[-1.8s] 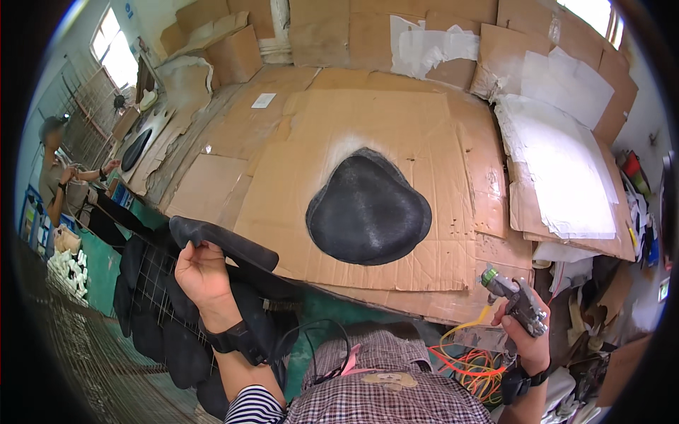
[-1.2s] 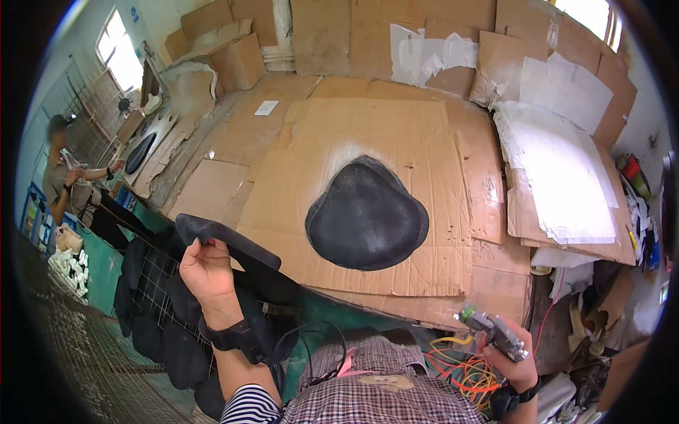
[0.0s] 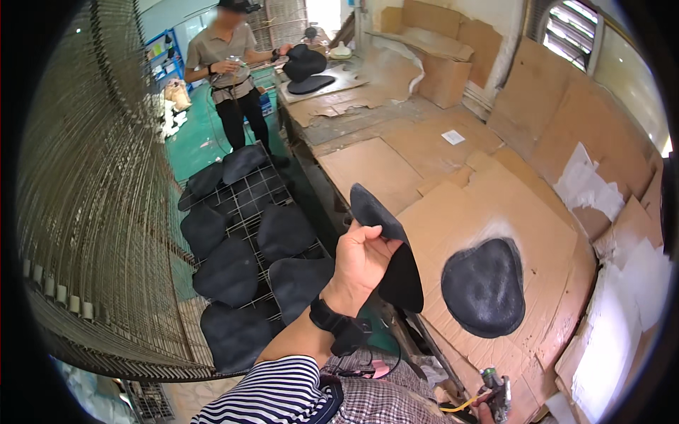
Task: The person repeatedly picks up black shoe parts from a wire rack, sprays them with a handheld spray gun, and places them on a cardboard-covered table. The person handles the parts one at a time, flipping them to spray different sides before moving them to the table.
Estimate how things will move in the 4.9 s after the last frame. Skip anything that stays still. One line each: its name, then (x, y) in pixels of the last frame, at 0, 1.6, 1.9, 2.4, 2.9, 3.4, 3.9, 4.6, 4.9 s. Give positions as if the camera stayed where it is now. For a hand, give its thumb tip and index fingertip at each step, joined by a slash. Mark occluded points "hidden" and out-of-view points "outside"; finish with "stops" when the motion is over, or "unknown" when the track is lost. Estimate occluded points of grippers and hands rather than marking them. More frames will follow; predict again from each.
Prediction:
metal spray gun: (498, 392) (465, 346) (459, 351) (447, 351) (443, 364) (428, 362) (455, 370) (507, 338) (507, 338)
black rounded leather piece: (390, 244) (247, 331) (238, 324) (234, 317) (255, 306) (231, 319) (231, 336) (231, 343) (231, 343)
left hand: (377, 227)/(379, 204) (188, 367)/(163, 335) (178, 366)/(155, 337) (177, 348)/(155, 309) (197, 286)/(186, 267) (218, 356)/(217, 352) (266, 345)/(266, 346) (245, 389)/(246, 390) (239, 396)/(241, 397)
right hand: (480, 406)/(490, 390) (462, 365)/(456, 357) (459, 366)/(456, 357) (447, 372)/(448, 349) (438, 381)/(438, 358) (424, 383)/(422, 360) (447, 382)/(450, 359) (469, 322)/(474, 306) (277, 352)/(277, 343)

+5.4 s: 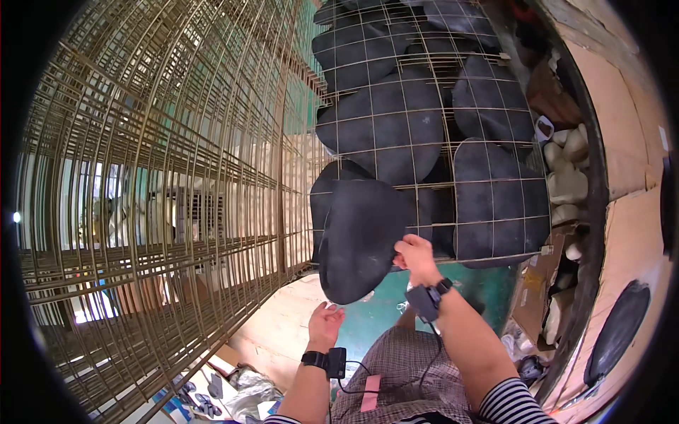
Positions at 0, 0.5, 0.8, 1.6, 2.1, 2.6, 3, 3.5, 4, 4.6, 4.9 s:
black rounded leather piece: (361, 240) (392, 239) (385, 237) (386, 236) (378, 236) (377, 233) (370, 234) (374, 232) (367, 215) stops
left hand: (331, 310)/(328, 302) (357, 233)/(345, 222) (331, 224)/(331, 223) (329, 232)/(328, 225) (320, 246)/(320, 243) (320, 250)/(321, 245) (321, 251)/(311, 242) (313, 242)/(314, 229) (321, 236)/(316, 233) (586, 295)/(587, 292) (601, 296)/(604, 284)
right hand: (397, 245)/(399, 249) (422, 255)/(426, 257) (432, 247)/(434, 249) (375, 205)/(367, 184) (374, 190)/(370, 176) (350, 196)/(342, 181) (346, 187)/(346, 171) (419, 216)/(420, 207) (453, 247)/(462, 226) (566, 381)/(576, 377) (570, 390)/(584, 388)

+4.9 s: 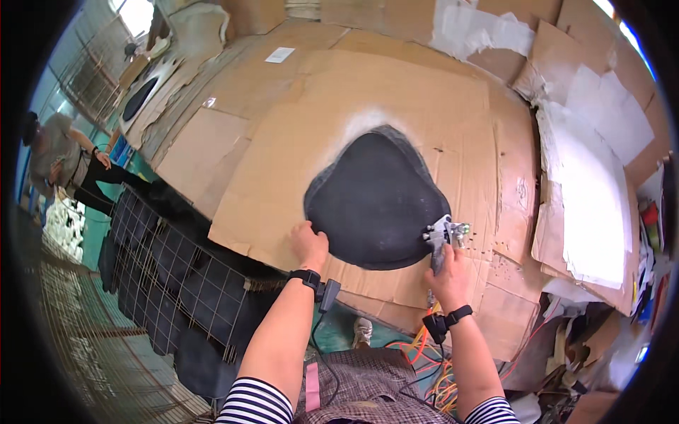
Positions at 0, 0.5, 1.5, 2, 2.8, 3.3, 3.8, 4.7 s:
metal spray gun: (442, 237) (485, 261) (479, 268) (479, 268) (479, 268) (479, 268) (479, 268) (500, 326)
black rounded leather piece: (376, 204) (379, 202) (219, 221) (166, 306) (160, 323) stops
left hand: (316, 233)/(309, 225) (315, 208)/(313, 201) (152, 248)/(151, 226) (176, 344)/(175, 337) (179, 314)/(178, 311) (194, 323)/(194, 320) (218, 309)/(217, 305) (372, 265)/(373, 238)
right hand: (435, 273)/(449, 247) (460, 291)/(464, 274) (307, 210)/(312, 170) (154, 264)/(150, 246) (184, 284)/(187, 280) (199, 308)/(204, 307) (348, 288)/(352, 277) (481, 340)/(497, 307)

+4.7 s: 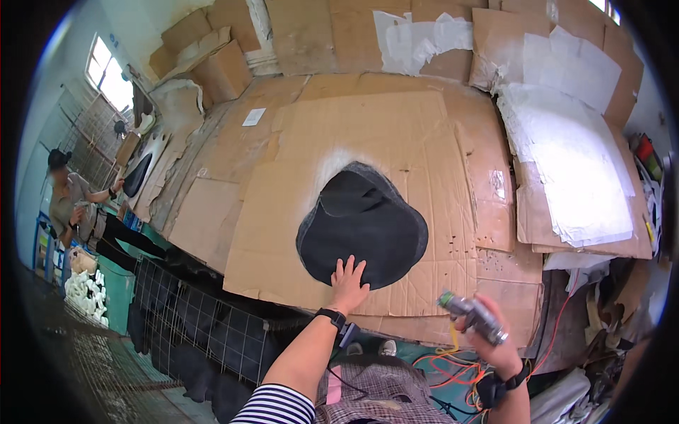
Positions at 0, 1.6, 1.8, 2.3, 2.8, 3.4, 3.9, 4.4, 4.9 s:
metal spray gun: (474, 315) (420, 414) (458, 423) (417, 406) (478, 395) (494, 370) (522, 355) (520, 341) (470, 315)
black rounded leather piece: (362, 231) (354, 232) (354, 232) (354, 232) (354, 232) (354, 232) (357, 231) (356, 230) (357, 213)
left hand: (367, 286)/(363, 262) (270, 286)/(270, 283) (271, 291)/(271, 287) (285, 297)/(284, 293) (301, 288)/(302, 286) (315, 268)/(309, 262) (317, 266)/(316, 265) (316, 260)/(313, 260) (306, 206)/(305, 201)
right hand: (467, 332)/(475, 298) outside/(444, 388) outside/(483, 388) (413, 414)/(438, 377) (469, 410)/(493, 364) (488, 389)/(495, 352) (511, 376)/(522, 337) (510, 362)/(517, 330) (467, 336)/(469, 306)

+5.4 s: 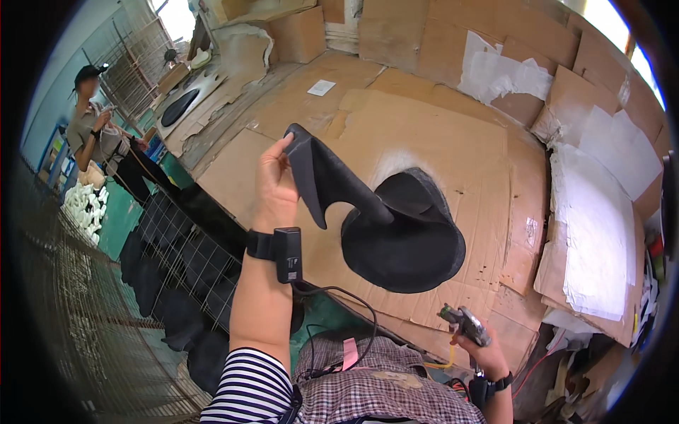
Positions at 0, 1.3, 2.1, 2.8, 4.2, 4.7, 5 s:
metal spray gun: (466, 323) (380, 327) (436, 346) (499, 295) (481, 295) stops
black rounded leather piece: (329, 178) (248, 303) (238, 294) (244, 297) (251, 309) (237, 298) (237, 298)
black rounded leather piece: (403, 237) (403, 237) (403, 237) (403, 237) (403, 237) (394, 231) (398, 223)
left hand: (293, 138)/(303, 135) (255, 338)/(251, 337) (250, 287)/(245, 287) (254, 335)/(251, 334) (232, 337)/(241, 336) (272, 291)/(268, 285) (383, 268)/(382, 252)
right hand: (455, 339)/(459, 318) (381, 341)/(378, 321) (427, 360)/(438, 338) (490, 301)/(504, 285) (415, 283)/(418, 268) (397, 254)/(396, 252) (434, 208)/(439, 198)

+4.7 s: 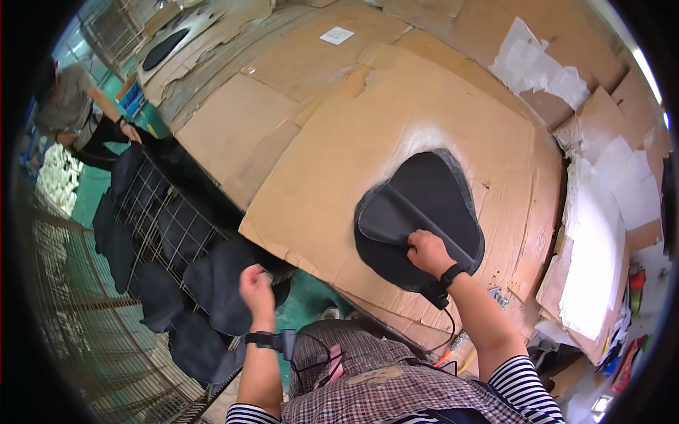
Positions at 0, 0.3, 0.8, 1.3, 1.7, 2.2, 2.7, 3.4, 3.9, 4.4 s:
metal spray gun: (496, 300) (496, 300) (496, 300) (486, 303) (513, 373) outside outside outside (515, 422) outside
left hand: (265, 277)/(260, 269) (400, 262)/(400, 244) (401, 264)/(404, 246) (414, 251)/(416, 227) (283, 225)/(282, 223) (266, 227)/(267, 222) (280, 241)/(280, 238) (279, 245)/(278, 242) (327, 247)/(327, 245) (357, 245)/(353, 240)
right hand: (415, 246)/(413, 243) (470, 207)/(475, 194) (580, 379)/(576, 384) (466, 320)/(490, 304) (498, 383)/(515, 358) outside/(493, 414) outside outside/(507, 418) outside/(515, 407) outside/(506, 412)

